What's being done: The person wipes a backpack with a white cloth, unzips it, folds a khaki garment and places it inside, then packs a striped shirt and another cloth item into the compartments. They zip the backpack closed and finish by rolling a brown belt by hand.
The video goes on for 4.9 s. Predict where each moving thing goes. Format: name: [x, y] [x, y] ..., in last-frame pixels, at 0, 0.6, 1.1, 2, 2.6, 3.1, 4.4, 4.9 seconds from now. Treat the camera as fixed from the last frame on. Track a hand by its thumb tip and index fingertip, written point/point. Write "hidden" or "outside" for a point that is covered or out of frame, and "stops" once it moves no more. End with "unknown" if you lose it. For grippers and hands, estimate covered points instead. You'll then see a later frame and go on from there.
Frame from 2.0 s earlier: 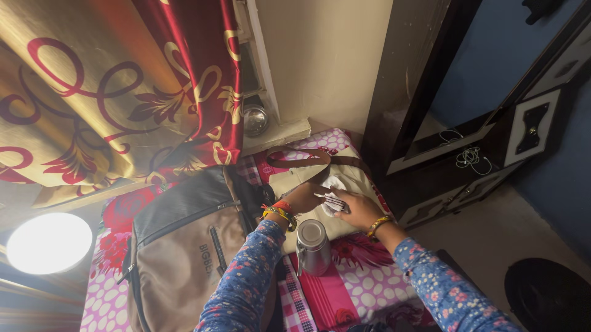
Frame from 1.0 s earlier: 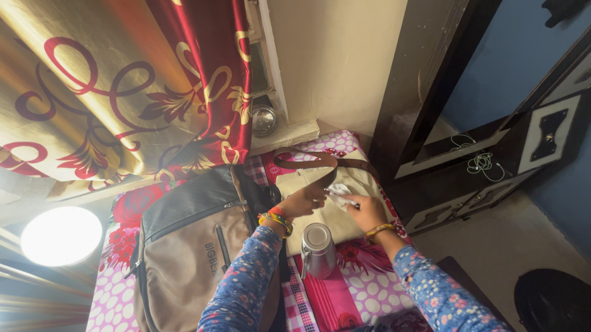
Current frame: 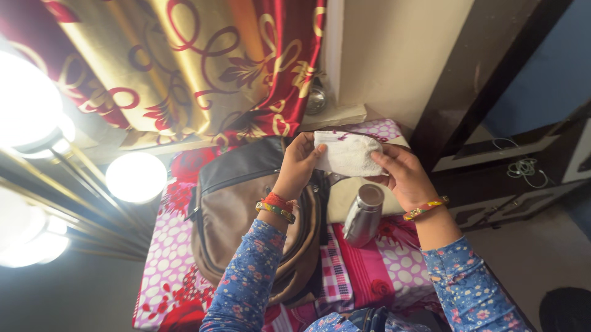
white sock with maroon stripes: [348, 154] [291, 179] [284, 190] [303, 209] [308, 217] [306, 221] [293, 206] [287, 200]
left hand: [325, 145]/[325, 139] [278, 170]/[291, 171] [277, 187]/[281, 180] [292, 254]/[286, 251] [283, 250]/[283, 249] [262, 217]/[258, 214] [240, 164]/[234, 161] [243, 145]/[236, 142]
right hand: [379, 156]/[368, 149] [302, 200]/[293, 178] [292, 195]/[289, 187] [314, 209]/[311, 200] [318, 217]/[315, 209] [318, 222]/[313, 213] [297, 201]/[296, 193] [292, 192]/[300, 186]

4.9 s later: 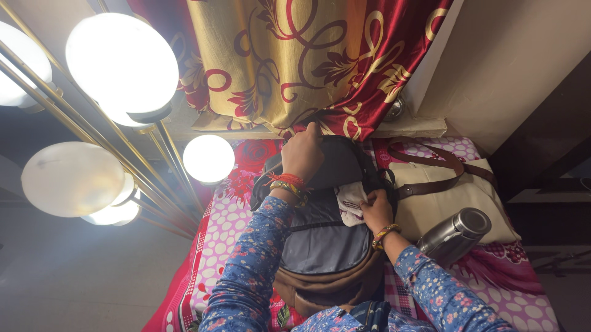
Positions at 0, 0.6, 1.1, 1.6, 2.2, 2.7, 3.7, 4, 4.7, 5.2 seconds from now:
white sock with maroon stripes: [352, 203] [336, 198] [342, 191] [342, 191] hidden hidden hidden hidden hidden hidden
left hand: [318, 140]/[313, 136] [325, 132]/[320, 126] [334, 137]/[330, 131] [336, 146]/[333, 140] [338, 149]/[332, 145] [327, 147]/[322, 142] [327, 187]/[324, 184] [331, 203]/[328, 201] [343, 246]/[340, 242] [350, 260]/[342, 254]
right hand: [358, 195]/[368, 190] [339, 195]/[333, 189] [349, 177]/[347, 171] [345, 189]/[350, 172] [327, 208]/[337, 182] [329, 213]/[338, 182] [360, 206]/[363, 196] [363, 213]/[362, 211] [365, 243]/[368, 245] [365, 251]/[366, 251]

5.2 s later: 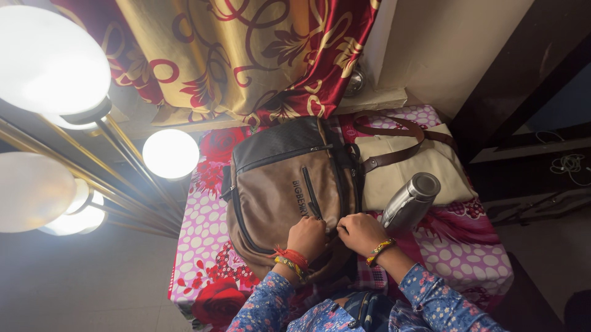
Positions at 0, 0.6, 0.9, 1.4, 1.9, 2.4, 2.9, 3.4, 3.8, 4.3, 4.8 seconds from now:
brown leather belt: [412, 134] [412, 134] [412, 134] [409, 132] [408, 131] [398, 129] [391, 124] stops
folded khaki trousers: [414, 168] [414, 168] [414, 168] [414, 168] [414, 168] [414, 168] [414, 168] [414, 168] [414, 160] [410, 145] [420, 116]
left hand: [326, 239]/[318, 234] [381, 153]/[375, 152] [389, 148]/[383, 148] [380, 168]/[386, 164] [366, 170]/[376, 160] [358, 147]/[358, 143] [374, 167]/[378, 151] [392, 217]/[399, 178] [398, 208]/[403, 175] [398, 157]/[401, 162] [391, 110]/[396, 115]
right hand: [340, 229]/[341, 229] [390, 154]/[384, 148] [393, 149]/[388, 146] [387, 172]/[382, 167] [395, 173]/[393, 162] [385, 165]/[387, 149] [397, 177]/[396, 163] [415, 219]/[400, 192] [413, 194]/[403, 188] [408, 148]/[408, 144] [449, 125]/[468, 113]

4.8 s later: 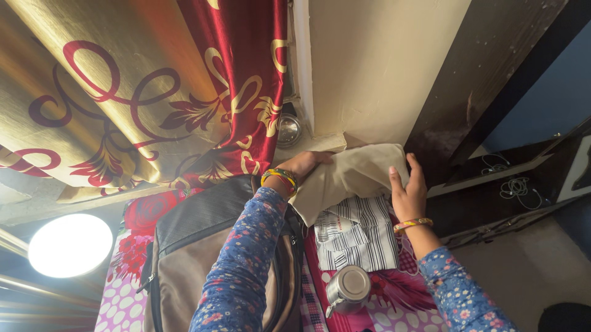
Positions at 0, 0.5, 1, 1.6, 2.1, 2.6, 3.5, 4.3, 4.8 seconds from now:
folded khaki trousers: [351, 175] [352, 212] [355, 207] [384, 162] [337, 109] [215, 224] [218, 282] [242, 297] [242, 297]
left hand: [329, 159]/[337, 161] [369, 205]/[354, 189] [359, 201]/[354, 200] [395, 165]/[389, 151] [298, 144]/[307, 120] [194, 208]/[219, 175] [135, 263]/[177, 232] [185, 317]/[186, 320] [221, 254]/[208, 229]
right hand: [392, 168]/[409, 153] [395, 184]/[372, 183] [397, 194]/[380, 194] [373, 143]/[351, 137] [335, 138]/[308, 101] [215, 214]/[202, 160] [255, 221]/[246, 218] [274, 253]/[290, 222] [249, 225]/[255, 189]

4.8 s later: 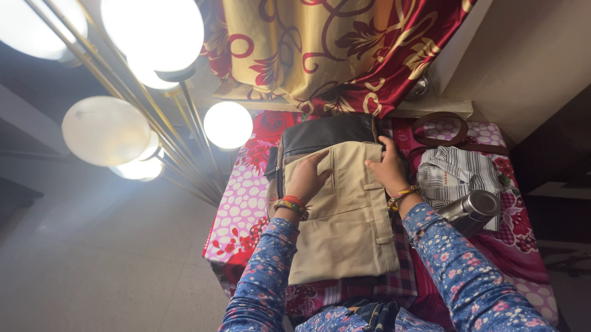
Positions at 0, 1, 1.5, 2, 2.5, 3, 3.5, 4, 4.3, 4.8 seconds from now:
folded khaki trousers: [340, 210] [343, 222] [341, 223] [343, 224] [341, 221] [341, 219] [340, 218] [339, 217] [337, 217] [342, 210]
left hand: [335, 169]/[329, 146] [344, 194]/[344, 192] [321, 172]/[315, 171] [311, 164]/[304, 166] [291, 195]/[279, 189] [304, 216]/[290, 222] [306, 217]/[297, 215] [300, 214]/[302, 206] [303, 214]/[302, 204] [321, 211]/[312, 188]
right hand: [361, 155]/[378, 126] [368, 196]/[369, 187] [361, 159]/[365, 160] [368, 159]/[377, 156] [380, 183]/[396, 179] [371, 194]/[390, 190] [364, 197]/[390, 179] [365, 198]/[385, 181] [364, 212]/[380, 169] [359, 204]/[352, 184]

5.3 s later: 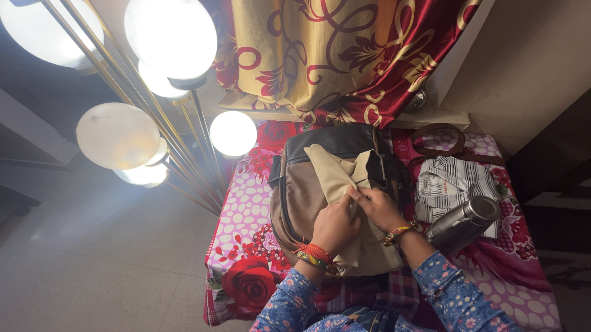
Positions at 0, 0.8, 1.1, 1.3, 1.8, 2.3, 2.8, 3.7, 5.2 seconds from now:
brown and black backpack: [316, 189] [316, 189] [319, 200] [321, 200] [323, 198] [323, 197] [324, 199] [331, 203] [322, 199]
folded khaki trousers: [356, 207] [361, 208] [372, 219] [376, 223] [387, 227] [385, 229] [387, 223] [399, 232] [353, 216]
left hand: [358, 217]/[350, 192] [344, 209]/[346, 205] [330, 236]/[333, 233] [330, 249]/[332, 238] [331, 245]/[330, 241] [331, 239]/[329, 237] [328, 209]/[321, 209] [322, 167]/[318, 168] [330, 111]/[324, 113]
right hand: [352, 191]/[351, 191] [364, 197]/[363, 188] [374, 207]/[373, 198] [378, 211]/[376, 203] [391, 217]/[387, 210] [390, 217]/[385, 210] [393, 212]/[389, 205] [406, 222]/[399, 211] [348, 207]/[355, 204]

